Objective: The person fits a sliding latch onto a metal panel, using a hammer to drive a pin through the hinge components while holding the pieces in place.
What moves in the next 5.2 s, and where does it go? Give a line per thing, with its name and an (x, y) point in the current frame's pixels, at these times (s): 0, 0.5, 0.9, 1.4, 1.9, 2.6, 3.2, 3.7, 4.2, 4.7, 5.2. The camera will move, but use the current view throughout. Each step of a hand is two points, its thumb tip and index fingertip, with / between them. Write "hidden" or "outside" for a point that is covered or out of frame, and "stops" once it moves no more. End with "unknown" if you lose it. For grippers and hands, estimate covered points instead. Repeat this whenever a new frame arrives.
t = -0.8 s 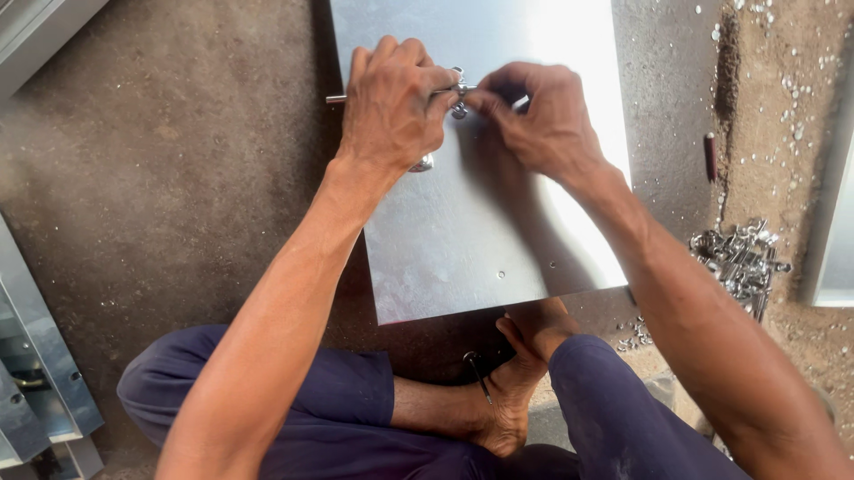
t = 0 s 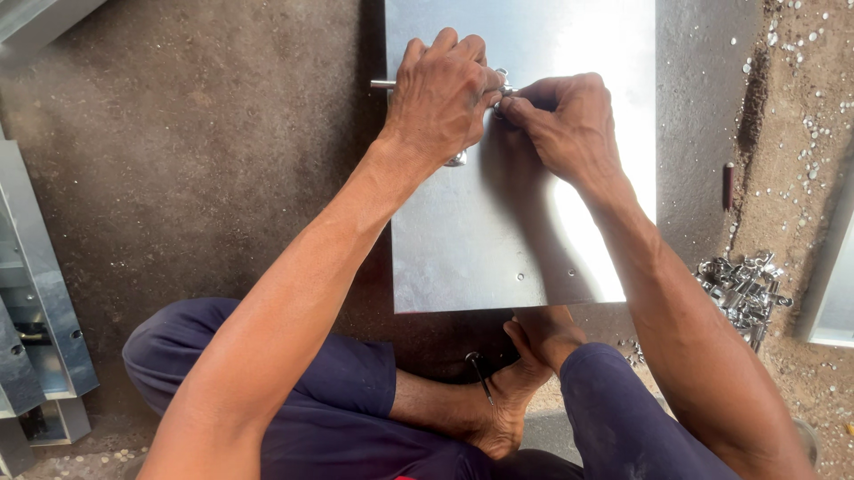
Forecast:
shiny metal tray-like panel: (520, 133) (514, 114) (703, 100) (575, 147) (524, 117) (475, 75) (464, 95) (469, 115) (475, 99) (470, 106) (495, 103)
chrome sliding bolt latch: (454, 99) (434, 92) (715, 123) (590, 254) (559, 225) (499, 176) (494, 233) (506, 258) (506, 243) (500, 249) (514, 251)
wooden-handled hammer: hidden hidden (690, 323) (690, 323) (690, 323) (690, 323) (668, 292) (659, 355) (657, 220) (595, 211) (777, 169)
left hand: (494, 95)/(495, 87) (418, 148)/(378, 92) (710, 277)/(731, 42) (532, 269)/(617, 230) (440, 173)/(468, 154) (404, 118)/(447, 86) (414, 155)/(449, 139) (444, 179)/(471, 167) (451, 165)/(473, 154) (458, 164)/(476, 155) (468, 175)/(484, 168)
right hand: (510, 100)/(513, 104) (504, 91)/(500, 73) (730, 90)/(733, 43) (511, 182)/(488, 181) (621, 156)/(555, 157) (482, 246)/(537, 155) (597, 237)/(644, 201) (676, 395)/(669, 362) (615, 275)/(600, 286) (589, 272)/(587, 282) (658, 250)/(666, 244)

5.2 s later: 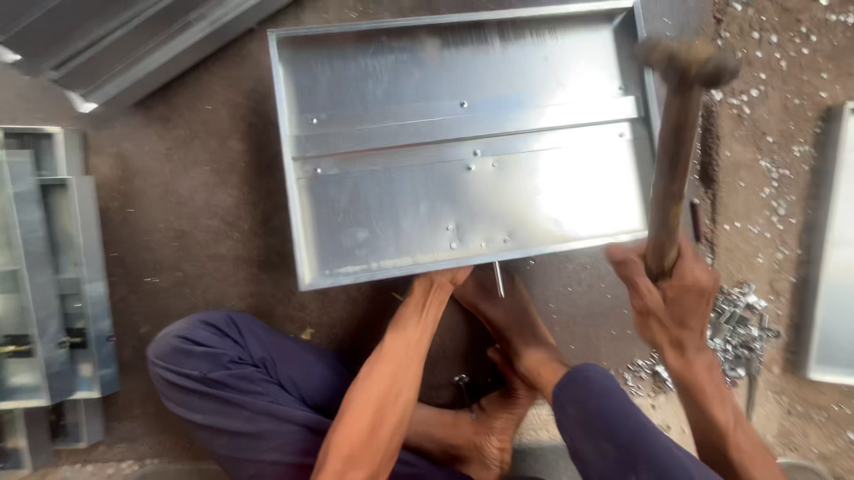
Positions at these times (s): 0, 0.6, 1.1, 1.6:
shiny metal tray-like panel: (467, 144) (506, 133) (499, 127) (524, 134)
chrome sliding bolt latch: (498, 275) (514, 269) (521, 254) (535, 259)
wooden-handled hammer: (673, 163) (654, 155) (660, 144) (605, 214)
left hand: (450, 206)/(464, 200) (447, 207)/(487, 198) (553, 292)/(578, 250) (468, 222)/(526, 194)
right hand: (617, 257)/(629, 255) (586, 252)/(615, 240) (587, 236)/(623, 223) (590, 281)/(577, 296)

